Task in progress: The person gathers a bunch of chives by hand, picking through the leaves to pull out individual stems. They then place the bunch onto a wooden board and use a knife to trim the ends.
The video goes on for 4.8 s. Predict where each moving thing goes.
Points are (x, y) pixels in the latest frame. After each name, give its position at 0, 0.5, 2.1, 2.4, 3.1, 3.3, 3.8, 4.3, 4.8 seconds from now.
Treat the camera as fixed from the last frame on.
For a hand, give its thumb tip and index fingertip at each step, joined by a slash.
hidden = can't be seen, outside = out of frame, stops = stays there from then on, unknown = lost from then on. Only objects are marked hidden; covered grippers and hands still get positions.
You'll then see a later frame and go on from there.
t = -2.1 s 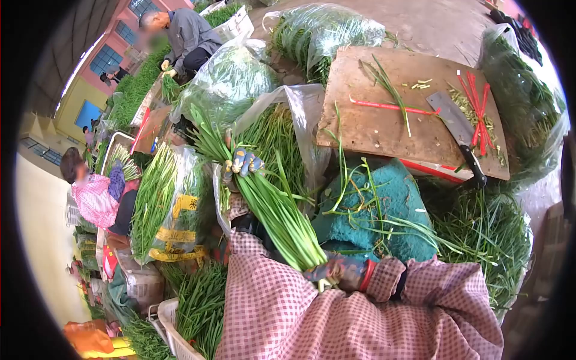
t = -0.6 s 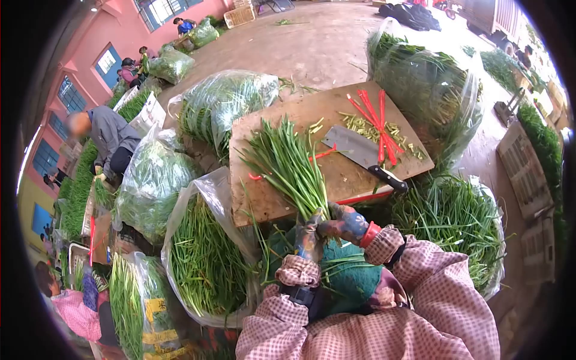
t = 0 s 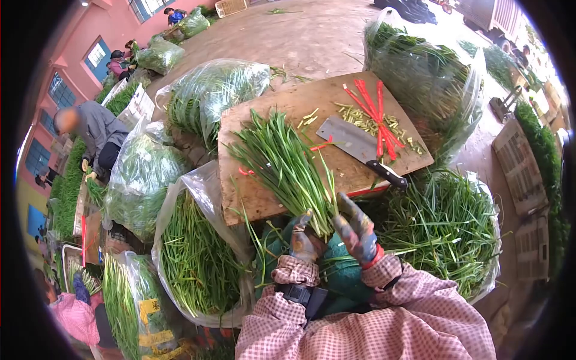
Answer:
right hand: (341, 221)/(342, 199) (326, 213)/(326, 199) (314, 111)/(311, 108) (381, 205)/(390, 207) (335, 197)/(339, 206) (346, 228)/(356, 227) (338, 225)/(340, 227) (343, 238)/(345, 236) (327, 196)/(333, 199)

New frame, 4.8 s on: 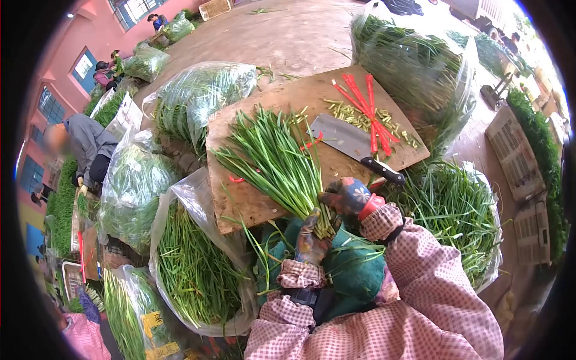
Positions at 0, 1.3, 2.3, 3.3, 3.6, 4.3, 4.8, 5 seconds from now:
bunch of cleaned chives: (279, 166) (230, 113) (269, 141) stops
left hand: (308, 218)/(319, 209) (250, 159)/(261, 154) (312, 229)/(296, 220) (252, 298)/(254, 291) (192, 258)/(168, 253) (210, 240)/(179, 229) (213, 248)/(184, 233) (210, 247)/(179, 235)
right hand: (322, 198)/(329, 200) (299, 170)/(305, 170) (305, 256)/(289, 246) (295, 317)/(279, 309) (300, 295)/(288, 286) (290, 269)/(281, 264) (288, 265)/(281, 260) (296, 263)/(291, 259)

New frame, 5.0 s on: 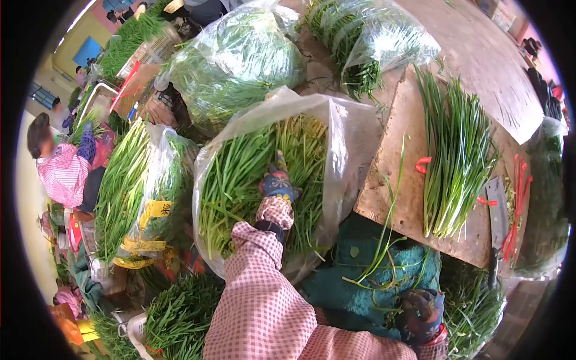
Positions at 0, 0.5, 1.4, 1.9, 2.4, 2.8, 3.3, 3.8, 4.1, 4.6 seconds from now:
large bunch of untrimmed chives: (301, 171) (280, 191) (458, 333) hidden (465, 340) stops
small handful of chives: hidden hidden hidden hidden hidden hidden hidden outside hidden (478, 339)
left hand: (300, 191)/(274, 151) (267, 213)/(248, 174) outside/(393, 352) unknown
right hand: (408, 304)/(409, 300) (402, 310)/(406, 300) outside/(451, 337) outside (423, 354)/(429, 349) outside outside outside outside outside

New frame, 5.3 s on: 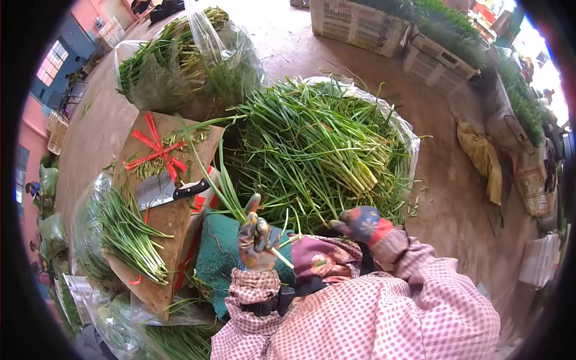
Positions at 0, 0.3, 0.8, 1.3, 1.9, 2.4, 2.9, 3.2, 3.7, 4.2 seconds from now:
small handful of chives: (229, 193) (245, 183) (279, 173) (194, 188) (190, 180) (242, 166) (227, 172) (216, 181) (226, 176) (260, 179)
left hand: (246, 217)/(257, 200) (285, 217)/(287, 211) (303, 220)/(304, 213) (230, 211)/(232, 202) (219, 204)/(222, 193) (274, 211)/(274, 203) (258, 209)/(267, 199) (251, 215)/(255, 203) (275, 218)/(275, 206) (296, 213)/(285, 202)
right hand: (338, 224)/(346, 222) (331, 220)/(333, 223) (310, 238)/(310, 237) (360, 221)/(361, 213) (351, 245)/(349, 238) (296, 239)/(292, 241) (358, 190)/(367, 187) (356, 187)/(364, 183) (338, 202)/(338, 205) (302, 240)/(306, 231)

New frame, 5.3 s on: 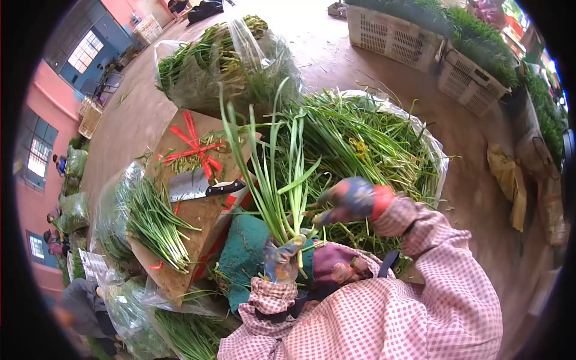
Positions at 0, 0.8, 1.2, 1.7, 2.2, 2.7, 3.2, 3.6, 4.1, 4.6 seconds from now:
small handful of chives: (275, 184) (288, 181) (296, 178) (295, 172) (276, 171) (292, 178) (279, 170) (282, 176) (264, 187) (263, 180)
left hand: (301, 237)/(293, 220) (315, 233)/(312, 220) (317, 223)/(321, 210) (320, 213)/(320, 200) (306, 218)/(306, 202) (306, 221)/(312, 207) (299, 222)/(311, 204) (307, 220)/(312, 209) (302, 219)/(306, 213) (303, 222)/(295, 210)
right hand: (324, 215)/(328, 203) (317, 219)/(316, 215) (356, 264)/(347, 253) (416, 247)/(411, 232) (362, 259)/(361, 254) (326, 231)/(327, 190) (376, 211)/(379, 209) (372, 209)/(378, 208) (350, 226)/(350, 229) (341, 234)/(352, 232)

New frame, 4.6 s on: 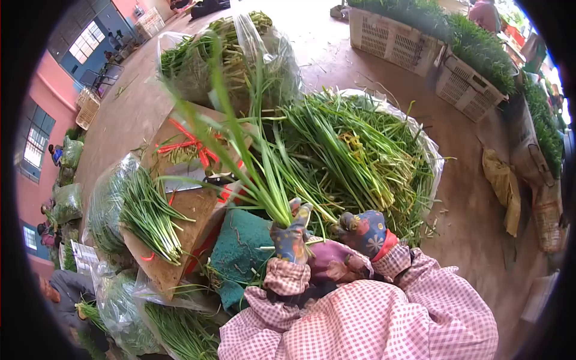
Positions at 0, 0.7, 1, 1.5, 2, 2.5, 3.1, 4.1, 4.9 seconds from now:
small handful of chives: (261, 171) (285, 166) (247, 174) (274, 166) (241, 170) (267, 177) (293, 173) (260, 178) (231, 172)
left hand: (300, 214)/(292, 203) (307, 213)/(307, 206) (287, 213)/(282, 195) (305, 219)/(295, 202) (293, 215)/(288, 190) (298, 216)/(298, 204) (319, 219)/(313, 210) (283, 213)/(289, 203) (271, 210)/(264, 188)
right hand: (337, 227)/(348, 226) (328, 221)/(321, 197) (367, 257)/(360, 246) (324, 234)/(320, 223) (374, 234)/(379, 232) (376, 215)/(371, 226) (335, 223)/(331, 225) (330, 237)/(328, 234) (356, 245)/(362, 243)

